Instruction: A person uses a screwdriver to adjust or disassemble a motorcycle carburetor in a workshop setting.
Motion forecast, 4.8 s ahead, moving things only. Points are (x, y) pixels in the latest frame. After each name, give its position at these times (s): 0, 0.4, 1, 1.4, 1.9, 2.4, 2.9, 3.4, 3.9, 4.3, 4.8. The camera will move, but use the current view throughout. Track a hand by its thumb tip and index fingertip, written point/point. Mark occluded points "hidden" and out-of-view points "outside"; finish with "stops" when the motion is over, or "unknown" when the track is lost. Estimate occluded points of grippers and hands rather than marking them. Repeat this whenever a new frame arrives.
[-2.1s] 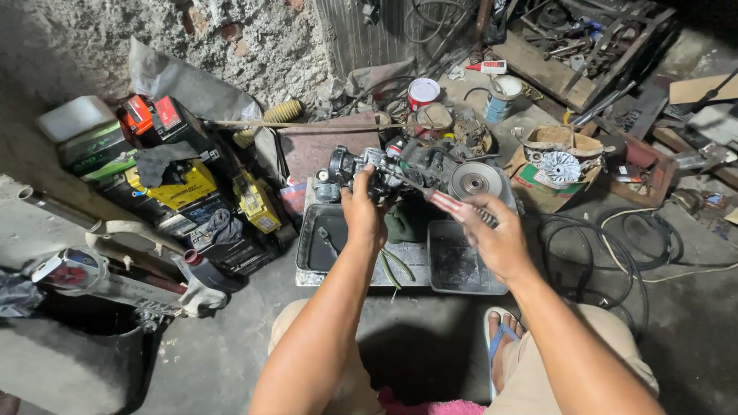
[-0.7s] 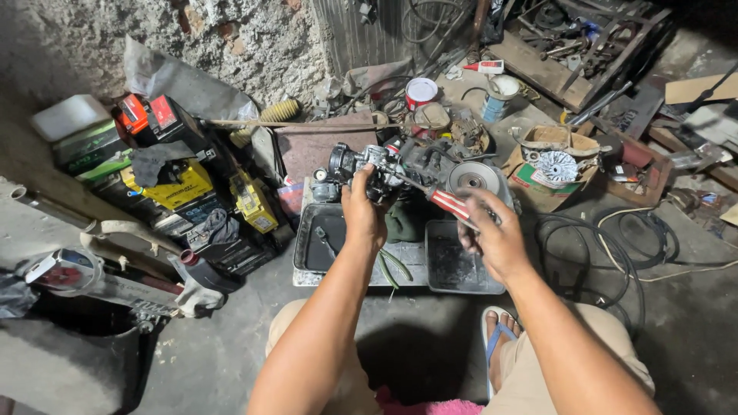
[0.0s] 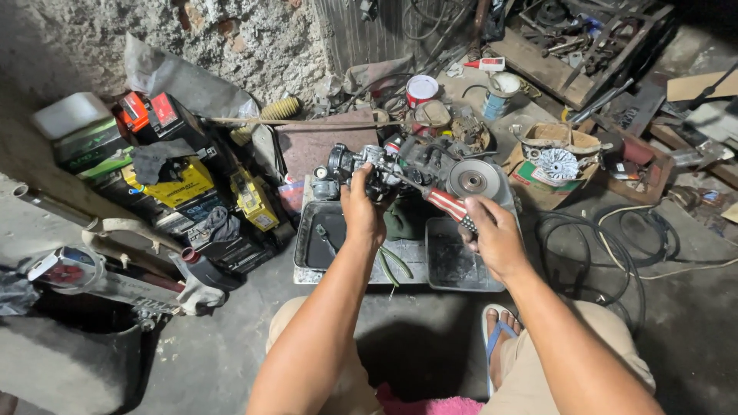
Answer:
right hand: (468, 200)/(455, 199) (480, 194)/(454, 201) (472, 199)/(457, 208) (473, 197)/(462, 193) (474, 197)/(467, 191) (465, 203)/(465, 194) (469, 202)/(471, 193) (462, 207)/(468, 192) (469, 204)/(465, 199) (500, 190)/(467, 198) (480, 196)/(469, 196)

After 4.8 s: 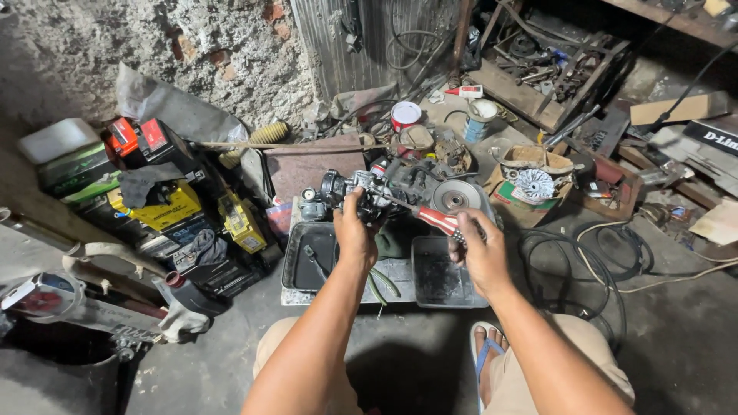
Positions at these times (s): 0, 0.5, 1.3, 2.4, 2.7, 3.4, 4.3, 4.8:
right hand: (460, 213)/(451, 214) (449, 220)/(453, 209) (461, 214)/(447, 214) (447, 222)/(446, 211) (452, 220)/(448, 217) (463, 209)/(452, 247) (461, 214)/(451, 231) (462, 217)/(452, 219)

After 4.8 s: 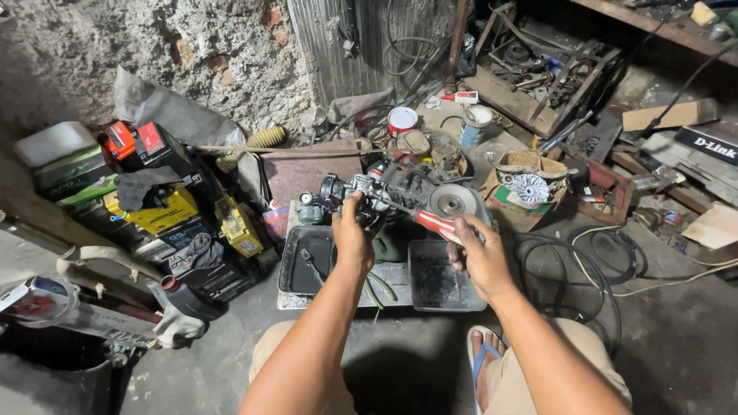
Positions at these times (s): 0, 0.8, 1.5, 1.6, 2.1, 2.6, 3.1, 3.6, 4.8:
right hand: (458, 220)/(449, 222) (445, 228)/(442, 222) (440, 232)/(442, 217) (448, 226)/(440, 218) (437, 235)/(440, 219) (428, 241)/(436, 219) (432, 240)/(437, 217) (456, 223)/(445, 220) (458, 223)/(439, 226)

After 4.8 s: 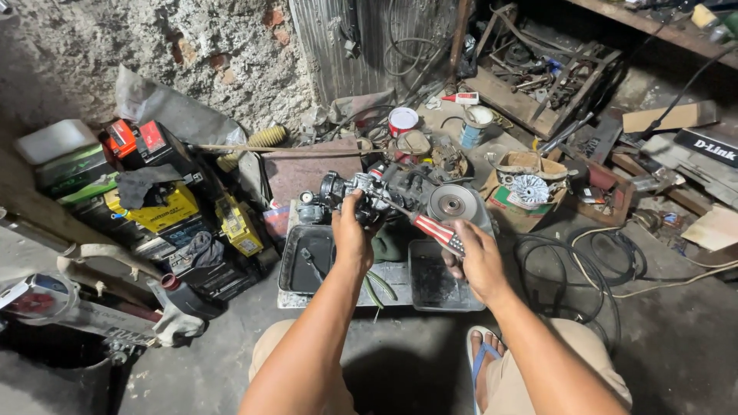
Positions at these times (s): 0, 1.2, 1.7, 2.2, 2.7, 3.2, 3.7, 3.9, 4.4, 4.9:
right hand: (459, 222)/(440, 225) (462, 223)/(443, 242) (457, 223)/(443, 229) (443, 232)/(441, 227) (438, 235)/(444, 219) (454, 222)/(444, 230) (458, 223)/(449, 225) (440, 234)/(446, 215) (443, 231)/(449, 215) (450, 226)/(443, 226)

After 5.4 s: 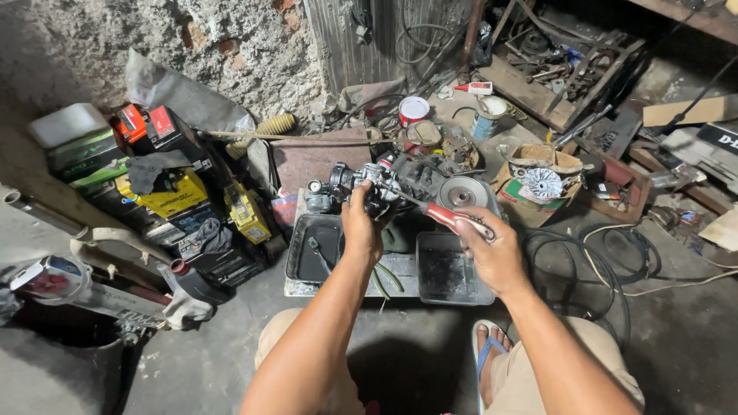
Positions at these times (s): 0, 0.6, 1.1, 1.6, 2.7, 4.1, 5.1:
right hand: (457, 222)/(454, 213) (454, 223)/(455, 211) (463, 220)/(457, 213) (467, 215)/(461, 212) (468, 216)/(468, 209) (470, 213)/(458, 209) (477, 214)/(460, 218)

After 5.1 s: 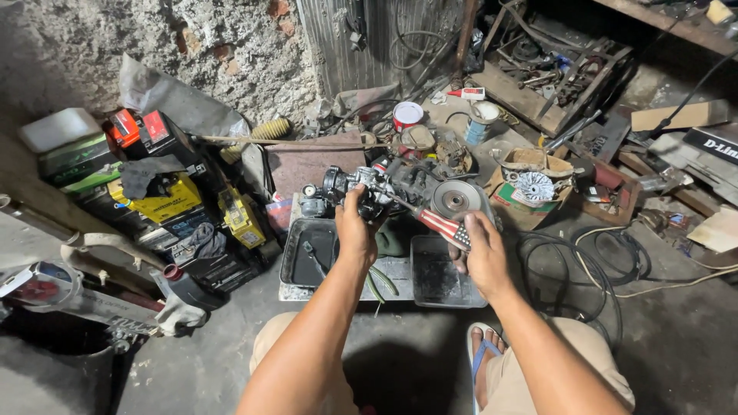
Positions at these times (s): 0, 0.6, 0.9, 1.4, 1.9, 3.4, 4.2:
right hand: (470, 217)/(454, 220) (460, 219)/(456, 222) (451, 225)/(454, 223) (462, 217)/(449, 227) (459, 220)/(447, 220) (438, 236)/(447, 211) (455, 227)/(449, 219)

